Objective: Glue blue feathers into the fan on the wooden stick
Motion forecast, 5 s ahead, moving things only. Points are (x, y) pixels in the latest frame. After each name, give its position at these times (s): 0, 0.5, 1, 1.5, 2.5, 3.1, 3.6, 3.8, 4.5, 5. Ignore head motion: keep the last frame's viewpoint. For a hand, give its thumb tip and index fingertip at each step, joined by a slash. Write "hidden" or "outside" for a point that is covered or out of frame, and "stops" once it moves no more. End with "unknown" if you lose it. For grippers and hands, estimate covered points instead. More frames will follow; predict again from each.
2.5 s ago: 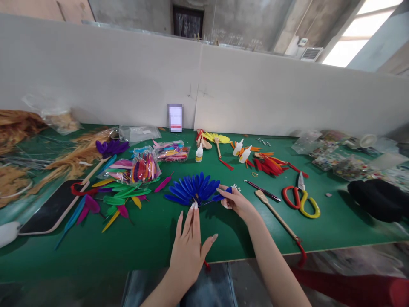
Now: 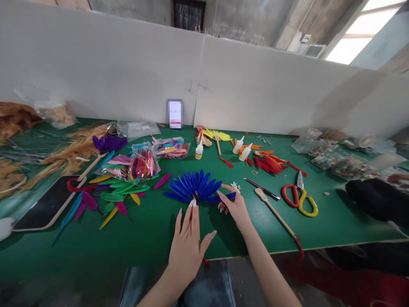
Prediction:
left hand: (213, 233)/(202, 207) (213, 233)/(202, 206) (213, 233)/(201, 206) (213, 233)/(202, 206) (207, 224)/(194, 201) (209, 228)/(202, 204) stops
right hand: (218, 191)/(221, 186) (216, 190)/(219, 182) (213, 192)/(218, 175) (210, 192)/(216, 170) (211, 190)/(215, 171) (211, 189)/(216, 171) (210, 189)/(215, 173) stops

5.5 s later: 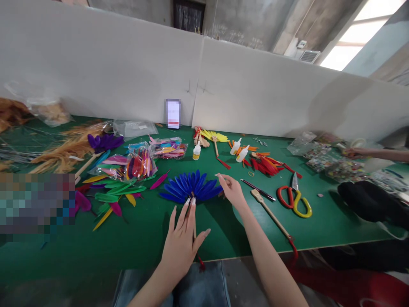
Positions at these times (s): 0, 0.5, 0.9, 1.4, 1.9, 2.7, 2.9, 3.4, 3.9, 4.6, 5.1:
right hand: (218, 176)/(215, 178) (206, 181)/(210, 186) (205, 178)/(208, 182) (206, 177)/(208, 182) (207, 219)/(205, 199) (207, 225)/(204, 208) (207, 226)/(204, 208) (206, 225)/(203, 207) (221, 192)/(224, 195) (218, 191)/(218, 198) (217, 189)/(218, 195)

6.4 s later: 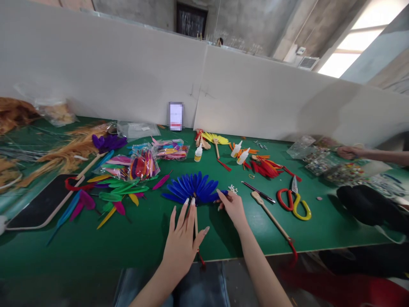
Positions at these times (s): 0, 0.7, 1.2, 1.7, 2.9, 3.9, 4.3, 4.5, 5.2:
left hand: (206, 229)/(200, 204) (206, 229)/(200, 205) (206, 230)/(200, 205) (205, 229)/(200, 204) (190, 221)/(181, 200) unknown
right hand: (217, 190)/(217, 196) (217, 190)/(217, 196) (217, 188)/(218, 194) (226, 184)/(223, 189) (198, 213)/(190, 199) unknown

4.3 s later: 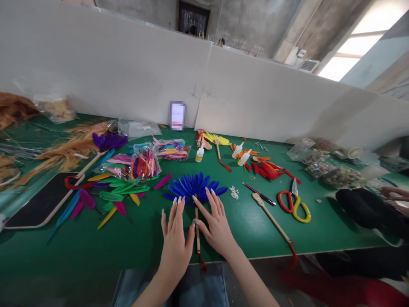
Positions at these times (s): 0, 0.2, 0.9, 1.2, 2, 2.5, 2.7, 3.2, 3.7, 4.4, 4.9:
left hand: (190, 222)/(184, 202) (190, 223)/(184, 202) (202, 232)/(198, 207) (205, 232)/(200, 207) (206, 231)/(200, 206) (205, 231)/(199, 206) (205, 231)/(199, 206) (205, 230)/(199, 205) (205, 229)/(198, 204) (200, 226)/(194, 202) (204, 227)/(198, 203)

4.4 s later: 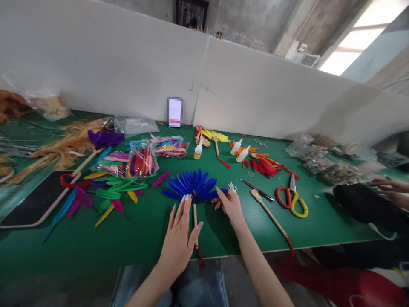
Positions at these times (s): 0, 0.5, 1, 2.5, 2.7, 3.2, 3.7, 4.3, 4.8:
left hand: (197, 223)/(191, 199) (202, 224)/(196, 200) (203, 224)/(197, 200) (205, 226)/(201, 202) stops
right hand: (216, 187)/(217, 195) (215, 187)/(217, 195) (215, 187)/(216, 195) (210, 178)/(216, 190) (209, 180)/(216, 190) (215, 174)/(215, 182) (209, 178)/(216, 187) (220, 167)/(218, 176) (231, 176)/(231, 180)

